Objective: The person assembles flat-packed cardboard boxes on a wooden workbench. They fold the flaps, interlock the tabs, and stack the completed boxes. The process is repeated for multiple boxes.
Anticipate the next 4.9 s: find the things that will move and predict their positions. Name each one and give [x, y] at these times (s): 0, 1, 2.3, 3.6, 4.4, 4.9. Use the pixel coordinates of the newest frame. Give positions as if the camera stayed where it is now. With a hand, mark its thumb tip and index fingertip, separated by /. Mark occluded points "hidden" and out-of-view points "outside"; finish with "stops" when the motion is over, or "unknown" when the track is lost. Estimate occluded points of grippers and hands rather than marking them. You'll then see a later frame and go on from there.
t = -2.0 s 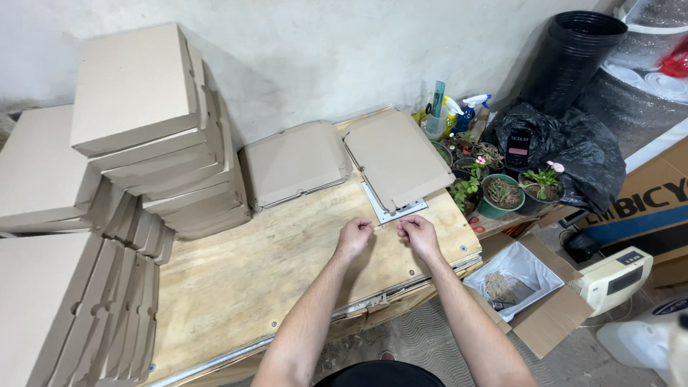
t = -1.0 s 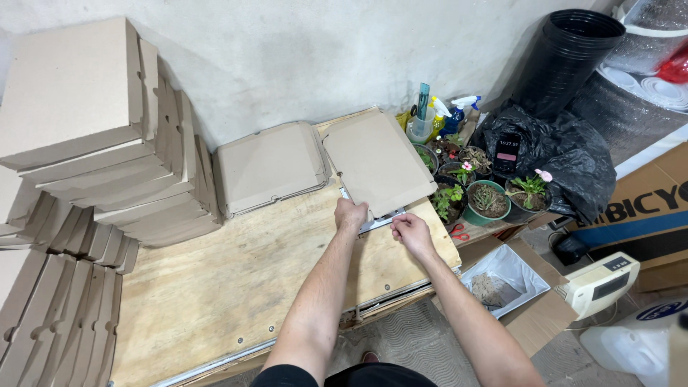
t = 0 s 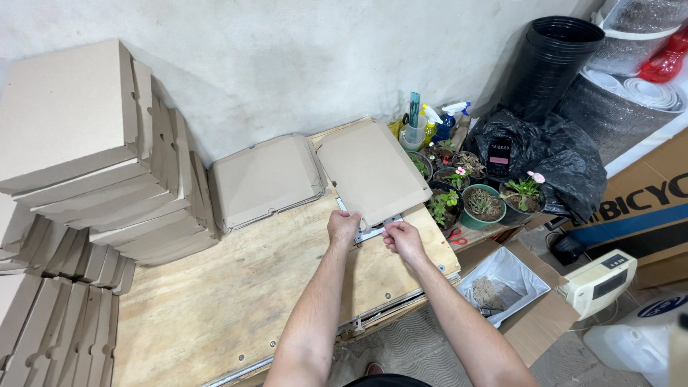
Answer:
brown cardboard box blank (tray): [372, 172] [370, 171] [367, 171] [314, 207] [259, 319] [232, 346]
left hand: [360, 214]/[350, 216] [358, 213]/[349, 214] [358, 209]/[354, 209] [328, 189]/[283, 184] [316, 282]/[317, 282] [322, 323]/[324, 310]
right hand: [386, 228]/[383, 227] [379, 224]/[383, 220] [405, 206]/[400, 210] [377, 206]/[380, 201] [373, 222]/[381, 214] [329, 271]/[334, 257]

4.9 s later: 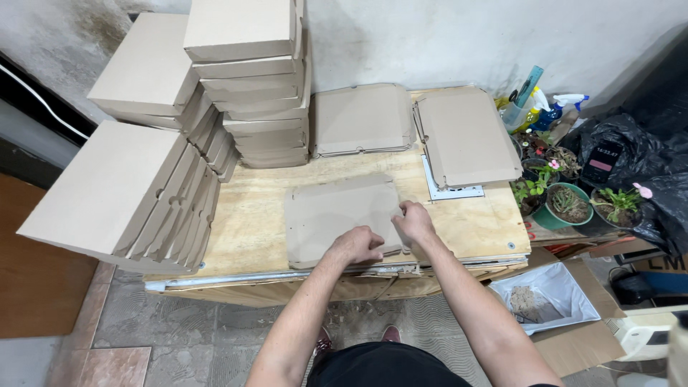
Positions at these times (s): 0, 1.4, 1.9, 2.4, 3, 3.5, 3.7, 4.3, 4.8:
left hand: [380, 257]/[383, 247] [311, 226]/[292, 205] [300, 203]/[286, 192] [303, 205]/[289, 191] [299, 203]/[286, 192] [302, 203]/[289, 192] [299, 203]/[288, 193] [295, 202]/[294, 193] [291, 201]/[295, 195]
right hand: [394, 218]/[400, 207] [313, 212]/[323, 186] [315, 212]/[318, 188] [315, 212]/[317, 190] [315, 211]/[317, 190] [310, 212]/[304, 192] stops

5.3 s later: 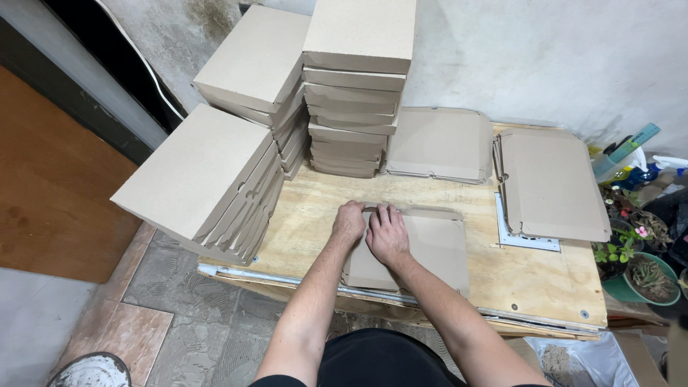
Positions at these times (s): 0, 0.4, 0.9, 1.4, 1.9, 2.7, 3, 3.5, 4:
left hand: [361, 214]/[368, 205] [354, 210]/[364, 203] [359, 207]/[364, 207] [362, 212]/[362, 204] [363, 232]/[363, 218] [366, 222]/[365, 219] [366, 225]/[364, 219] [366, 227]/[361, 213] [370, 225]/[362, 204]
right hand: [368, 230]/[372, 214] [369, 230]/[375, 216] [371, 229]/[376, 220] [372, 230]/[379, 220] [416, 227]/[419, 216] [370, 255]/[366, 248] [378, 245]/[388, 232] [373, 249]/[376, 202] [372, 248]/[371, 215]

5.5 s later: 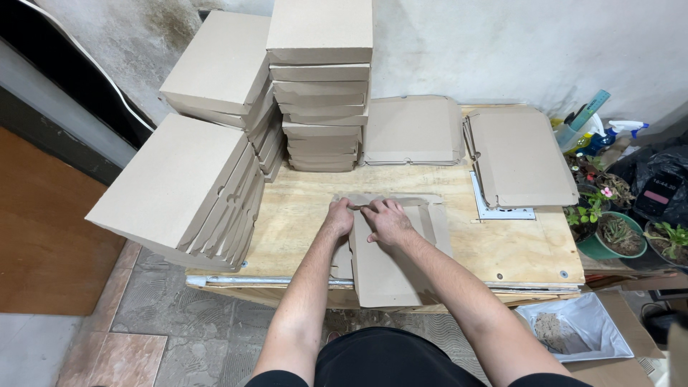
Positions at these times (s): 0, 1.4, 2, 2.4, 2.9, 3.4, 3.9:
brown cardboard box blank (tray): [396, 253] [398, 256] [395, 254] [396, 255] [396, 255] [402, 253] [424, 265]
left hand: [350, 213]/[354, 205] [356, 214]/[361, 202] [353, 214]/[357, 202] [354, 214]/[358, 203] [358, 215]/[358, 204] [356, 216]/[360, 208] [380, 223]/[378, 226]
right hand: [367, 241]/[365, 209] [367, 242]/[372, 218] [366, 243]/[370, 219] [367, 243]/[371, 218] [368, 242]/[371, 219] [405, 218]/[416, 208] [405, 212]/[405, 214]

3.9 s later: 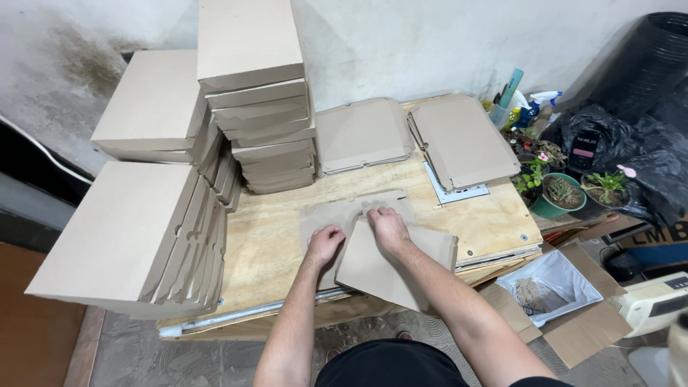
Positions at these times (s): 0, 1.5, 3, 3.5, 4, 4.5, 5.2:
left hand: [346, 230]/[345, 234] [337, 242]/[339, 231] [343, 233]/[347, 231] stops
right hand: [367, 215]/[368, 216] [352, 229]/[352, 232] [356, 232]/[353, 232] [356, 234]/[353, 230] [356, 231]/[352, 228] [355, 229]/[352, 228] [350, 236]/[354, 238]

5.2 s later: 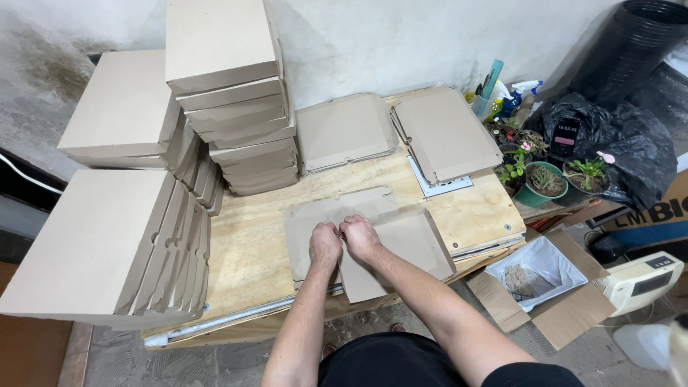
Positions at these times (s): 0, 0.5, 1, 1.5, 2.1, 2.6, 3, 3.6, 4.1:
brown cardboard box blank (tray): [396, 253] [384, 245] [368, 215] [367, 155] [354, 143] stops
brown cardboard box blank (notched lid): [345, 232] [345, 232] [345, 232] [352, 235] [355, 235] [357, 248] stops
left hand: [334, 235]/[338, 236] [326, 233]/[330, 230] [304, 213]/[300, 210] [315, 240]/[309, 231] [314, 240]/[308, 230] [310, 246]/[299, 232] [310, 247]/[294, 230] [302, 232]/[300, 218] [298, 231]/[301, 221]
right hand: [339, 233]/[343, 236] [373, 222]/[375, 206] [422, 204]/[421, 201] [404, 187]/[407, 186] [370, 213]/[370, 194] [368, 221]/[378, 201] [332, 237]/[345, 208] [321, 241]/[311, 224] [320, 238]/[309, 222]

